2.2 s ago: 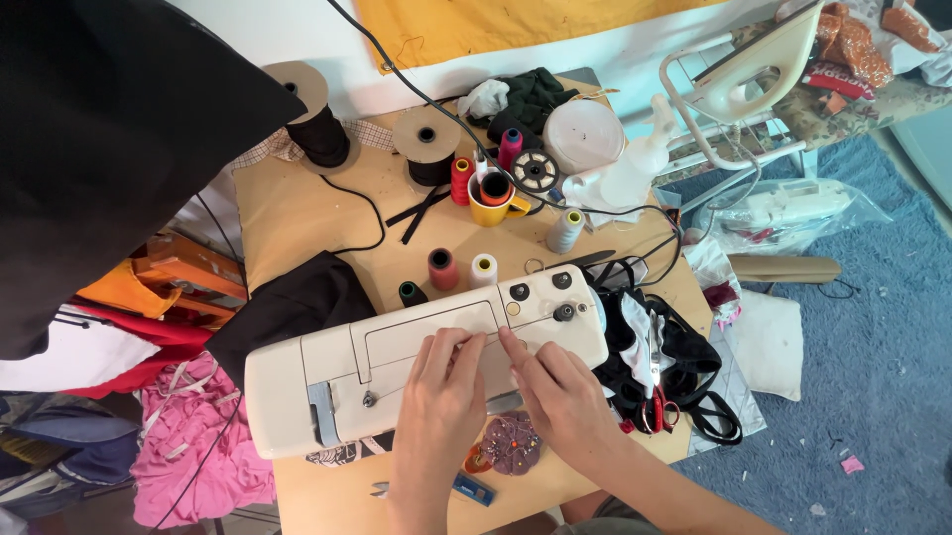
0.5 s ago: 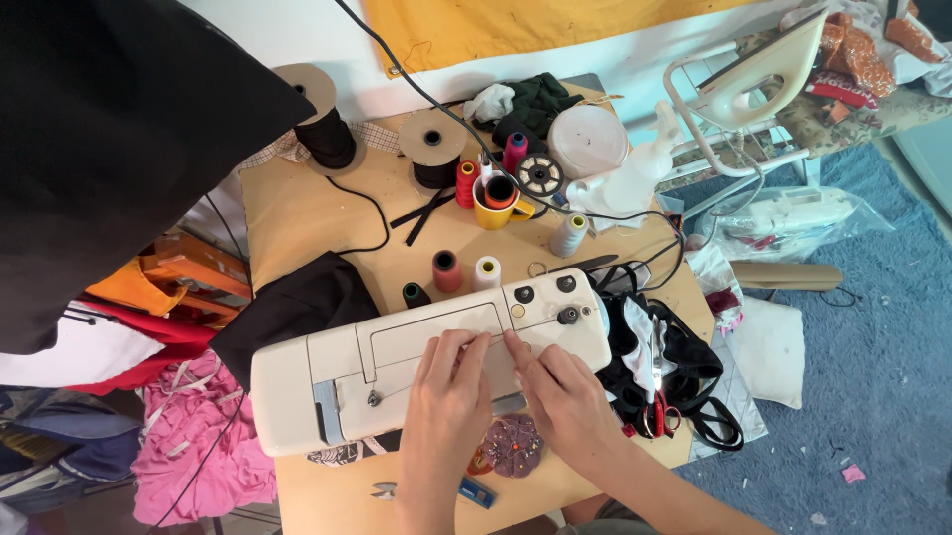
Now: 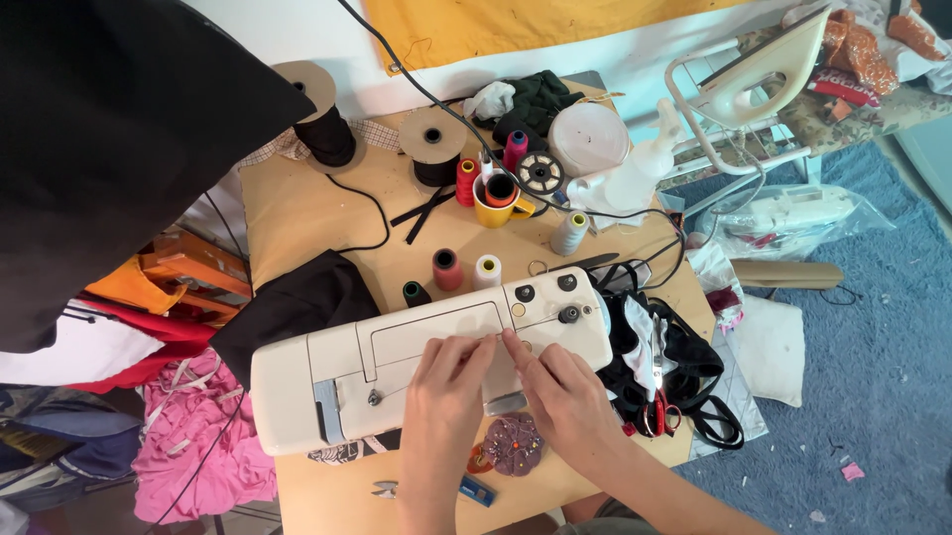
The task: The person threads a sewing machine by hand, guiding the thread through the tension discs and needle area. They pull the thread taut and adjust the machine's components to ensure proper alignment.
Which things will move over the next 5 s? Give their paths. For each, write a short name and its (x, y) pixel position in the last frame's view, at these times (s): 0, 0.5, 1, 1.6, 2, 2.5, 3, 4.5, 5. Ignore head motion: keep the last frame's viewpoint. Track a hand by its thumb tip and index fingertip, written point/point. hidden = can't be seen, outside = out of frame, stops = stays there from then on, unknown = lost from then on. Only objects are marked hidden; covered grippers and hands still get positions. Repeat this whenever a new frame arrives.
left hand: (472, 362)/(492, 341) (471, 354)/(493, 322) (466, 355)/(493, 324) (481, 348)/(499, 324) (489, 344)/(494, 315) (487, 345)/(486, 322) (475, 346)/(476, 347) (461, 369)/(488, 342) (459, 374)/(486, 341)

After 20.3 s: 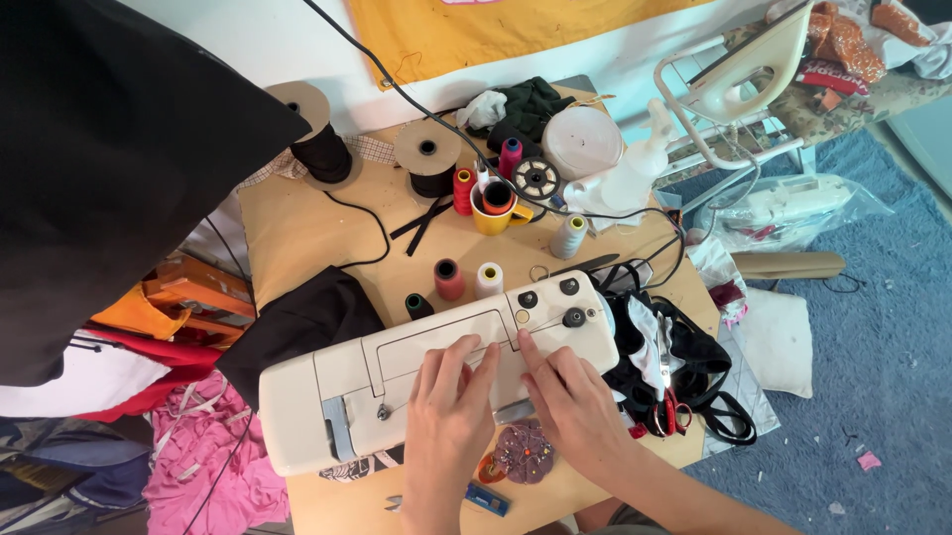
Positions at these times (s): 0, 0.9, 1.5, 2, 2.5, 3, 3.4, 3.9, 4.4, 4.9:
small metal bobbin with black thread: (574, 317) (574, 317) (574, 317) (572, 317) (503, 339) (305, 512) (226, 468) (245, 439) (230, 453) hidden
left hand: (454, 374)/(493, 349) (456, 372)/(490, 350) (563, 336)/(556, 308) (588, 321)/(582, 303) (520, 335)/(516, 320) (312, 512)/(328, 498) (228, 470)/(229, 462) (257, 432)/(236, 437) (248, 440)/(207, 460) (250, 452)/(248, 483)
right hand: (525, 381)/(521, 334) (531, 380)/(529, 340) (593, 328)/(591, 298) (597, 328)/(580, 303) (592, 346)/(576, 314) (471, 428)/(446, 417) (373, 406)/(340, 393) (360, 411)/(340, 406) (362, 402)/(329, 410) (323, 450)/(316, 448)

